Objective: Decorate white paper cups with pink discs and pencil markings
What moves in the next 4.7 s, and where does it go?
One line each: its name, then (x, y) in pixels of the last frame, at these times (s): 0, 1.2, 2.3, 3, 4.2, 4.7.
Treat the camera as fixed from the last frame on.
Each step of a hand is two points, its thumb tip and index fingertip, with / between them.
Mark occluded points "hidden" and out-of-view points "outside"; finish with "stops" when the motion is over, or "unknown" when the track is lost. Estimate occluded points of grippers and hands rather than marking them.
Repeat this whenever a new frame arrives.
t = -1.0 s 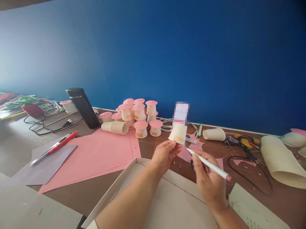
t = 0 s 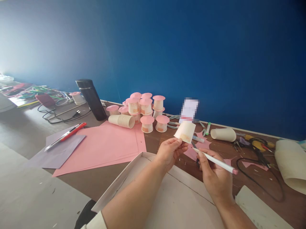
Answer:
white paper cup with an orange patch: (185, 132) (188, 134) (174, 122) (174, 126) (176, 132) (200, 135)
white marker with a pink end: (215, 161) (216, 160) (218, 160) (218, 160) (222, 159) (235, 159)
left hand: (183, 138)/(184, 141) (189, 138)/(187, 144) (168, 128)/(170, 125) (164, 131)/(165, 127) (171, 138)/(174, 137) (198, 142)/(200, 144)
right hand: (200, 153)/(199, 150) (198, 151)/(199, 150) (199, 153)/(199, 149) (201, 153)/(201, 149) (206, 151)/(205, 147) (221, 150)/(218, 147)

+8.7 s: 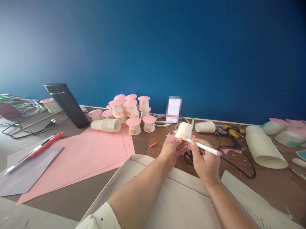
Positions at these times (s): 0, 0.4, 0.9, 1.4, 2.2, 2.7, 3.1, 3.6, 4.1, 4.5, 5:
white marker with a pink end: (204, 147) (204, 146) (205, 147) (205, 148) (206, 148) (206, 147) (206, 147) (210, 149) (206, 148) stops

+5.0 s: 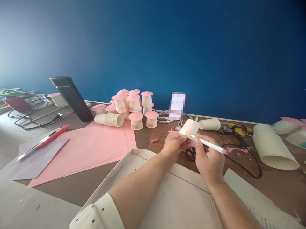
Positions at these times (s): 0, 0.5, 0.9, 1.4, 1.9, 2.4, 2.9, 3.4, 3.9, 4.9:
white marker with a pink end: (209, 144) (210, 144) (208, 144) (208, 144) (208, 144) (217, 145) (211, 144) (210, 144) (216, 144) (212, 144)
right hand: (197, 139)/(196, 136) (198, 138)/(196, 135) (196, 138)/(194, 136) (196, 138)/(195, 136) (197, 138)/(196, 136) (202, 138)/(202, 134) (198, 138)/(197, 135) (197, 138)/(196, 136) (202, 137)/(202, 135) (199, 138)/(198, 135)

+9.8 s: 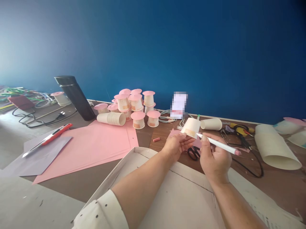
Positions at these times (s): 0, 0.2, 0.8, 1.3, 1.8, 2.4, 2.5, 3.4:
white marker with a pink end: (219, 144) (217, 143) (215, 142) (213, 142) (213, 142) (223, 144) (219, 144) (211, 143)
right hand: (204, 137)/(204, 134) (204, 137)/(203, 134) (202, 137)/(201, 136) (199, 138)/(198, 136) (199, 138)/(198, 136) (206, 137)/(205, 135) (205, 137)/(204, 135) (198, 138)/(197, 136)

